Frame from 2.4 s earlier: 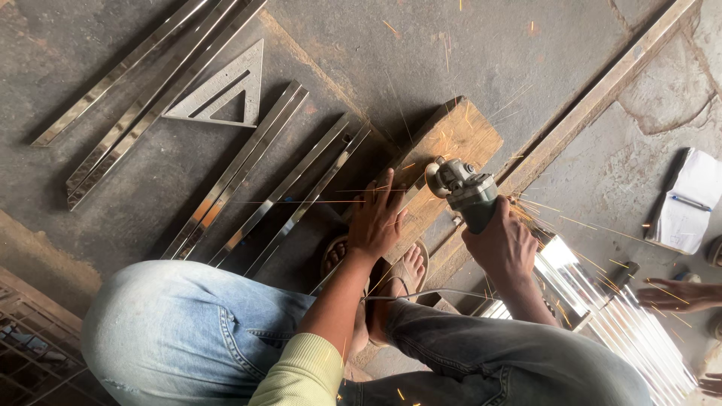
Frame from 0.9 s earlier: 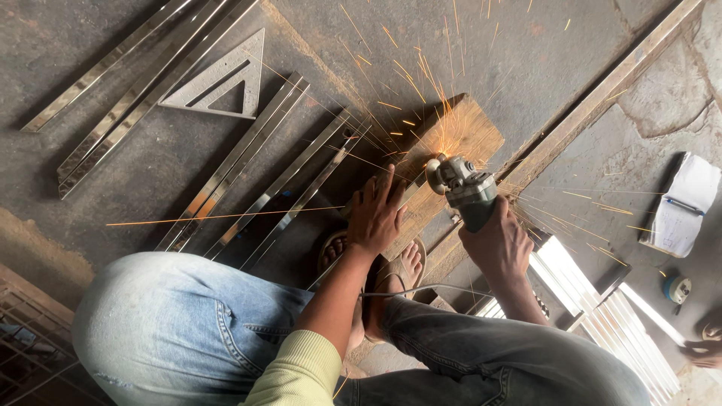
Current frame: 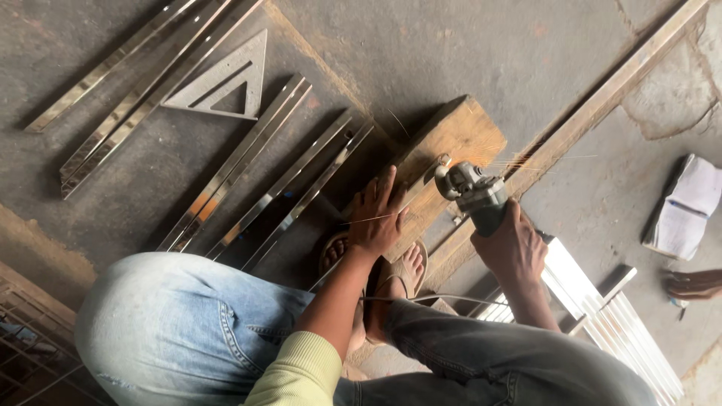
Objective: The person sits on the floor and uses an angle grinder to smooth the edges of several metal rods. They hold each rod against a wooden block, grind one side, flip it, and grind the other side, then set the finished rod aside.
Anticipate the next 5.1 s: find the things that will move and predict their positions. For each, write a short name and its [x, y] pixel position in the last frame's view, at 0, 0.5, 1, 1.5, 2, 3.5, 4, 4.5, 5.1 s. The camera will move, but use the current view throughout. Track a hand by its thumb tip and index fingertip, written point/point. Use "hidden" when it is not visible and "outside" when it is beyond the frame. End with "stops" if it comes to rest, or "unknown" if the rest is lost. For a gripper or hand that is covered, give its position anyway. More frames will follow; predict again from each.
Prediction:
green angle grinder: [483, 203] [485, 200] [487, 197] [488, 197] [487, 195] [518, 245] [508, 244] [481, 229] [451, 207]
square steel tube: [378, 222] [377, 222] [379, 222] [378, 222] [378, 222] [345, 207] [323, 214] [306, 220] [303, 222]
left hand: [406, 211]/[402, 185] [404, 209]/[402, 182] [404, 210]/[401, 184] [403, 210]/[401, 183] [404, 209]/[402, 183] [394, 182]/[369, 186] [393, 192]/[365, 185] [366, 192]/[345, 186] [361, 198]/[350, 190]
right hand: [483, 232]/[506, 206] [485, 230]/[507, 198] [488, 229]/[510, 193] [489, 229]/[511, 194] [487, 229]/[511, 193] [498, 273]/[529, 255] [492, 273]/[520, 251] [477, 254]/[505, 225] [454, 234]/[470, 200]

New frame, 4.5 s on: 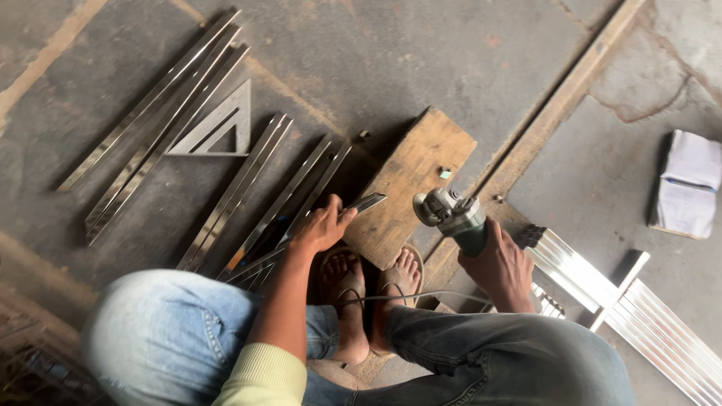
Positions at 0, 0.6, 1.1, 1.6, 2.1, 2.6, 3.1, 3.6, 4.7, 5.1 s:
green angle grinder: [466, 227] [432, 209] [440, 209] [452, 215] [440, 212] [448, 215] [441, 217] [446, 216] [457, 222] [444, 210]
left hand: [355, 208]/[337, 205] [351, 214]/[340, 209] [352, 215]/[340, 215] [357, 218]/[340, 210] [352, 210]/[341, 214] [359, 214]/[344, 211] [366, 220]/[355, 214] [365, 220]/[355, 212] [364, 202]/[357, 206] [358, 191]/[352, 218]
right hand: [466, 252]/[488, 220] [440, 235]/[449, 200] [448, 232]/[457, 201] [460, 239]/[470, 201] [441, 243]/[457, 209] [447, 246]/[462, 221] [436, 250]/[443, 236] [441, 249]/[449, 231] [459, 249]/[479, 216] [442, 233]/[467, 202]

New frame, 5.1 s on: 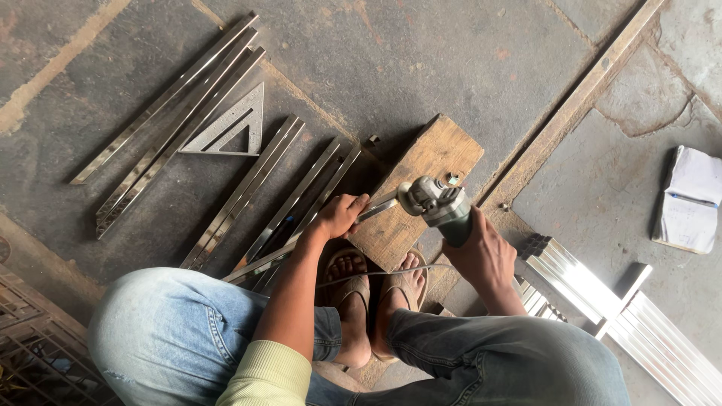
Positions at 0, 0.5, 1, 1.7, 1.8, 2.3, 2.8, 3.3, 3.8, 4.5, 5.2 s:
green angle grinder: [451, 215] [457, 227] [500, 244] [502, 249] [503, 252] [506, 255] [512, 251] [496, 248] [476, 241] stops
square steel tube: [311, 238] [307, 231] [267, 208] stops
square steel tube: [248, 196] [248, 196] [248, 196] [244, 194] [246, 197] [305, 214] [298, 188] [285, 187] stops
left hand: [367, 194]/[359, 221] [355, 184]/[352, 209] [304, 167]/[301, 168] [288, 178]/[276, 168] [284, 177]/[276, 168] [369, 185]/[360, 200] [368, 186]/[356, 196] [365, 183]/[351, 200] stops
right hand: [448, 238]/[474, 208] [460, 248]/[478, 219] [482, 268]/[515, 253] [476, 267]/[509, 258] [477, 270]/[511, 266] [482, 275]/[508, 263] [487, 272]/[510, 262] [480, 276]/[497, 251] [468, 271]/[481, 245] stops

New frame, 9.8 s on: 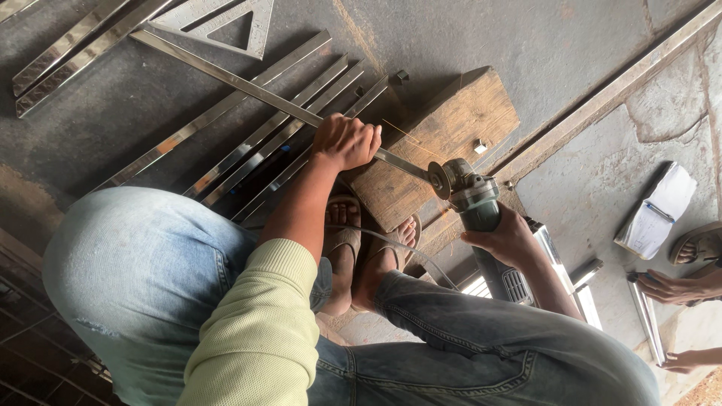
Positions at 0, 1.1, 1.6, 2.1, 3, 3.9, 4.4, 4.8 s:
green angle grinder: [478, 210] [481, 217] [496, 240] [488, 240] [474, 241] [478, 235] [486, 218] [488, 214]
square steel tube: [282, 105] [285, 105] [293, 108] [297, 106] [296, 101] [355, 159] [379, 180] [382, 187]
left hand: [380, 125]/[361, 147] [383, 122]/[363, 145] [388, 132]/[368, 132] [367, 144]/[352, 128] [364, 139]/[347, 123] [405, 140]/[379, 142] [411, 173]/[397, 164] [411, 179]/[408, 158]
right hand: [464, 239]/[477, 219] [469, 249]/[483, 224] [478, 265]/[495, 248] [471, 264]/[483, 246] [458, 267]/[473, 246] [458, 255]/[471, 241] [464, 239]/[476, 225] [466, 233]/[478, 219]

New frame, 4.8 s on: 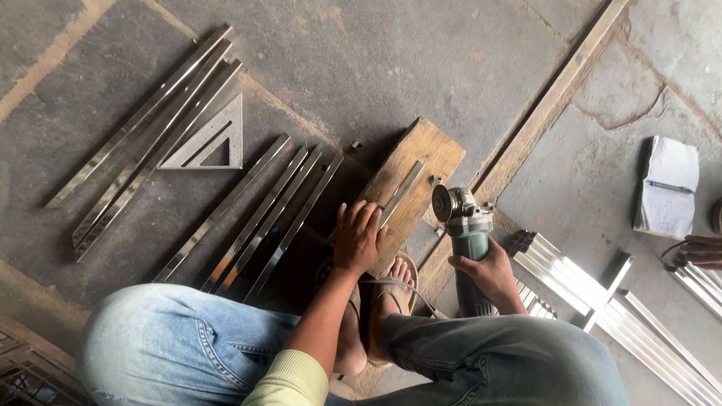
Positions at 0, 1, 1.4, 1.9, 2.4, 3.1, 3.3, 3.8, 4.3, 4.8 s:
green angle grinder: [469, 237] [458, 234] [460, 230] [461, 228] stops
square steel tube: [363, 239] [359, 256] [360, 257] [363, 257] [364, 256] stops
left hand: [386, 225]/[378, 208] [376, 246]/[371, 230] stops
right hand: [453, 259]/[465, 244] [441, 255]/[456, 239] [444, 254]/[461, 237] [445, 251]/[461, 234] [447, 254]/[464, 236] [447, 248]/[464, 230] stops

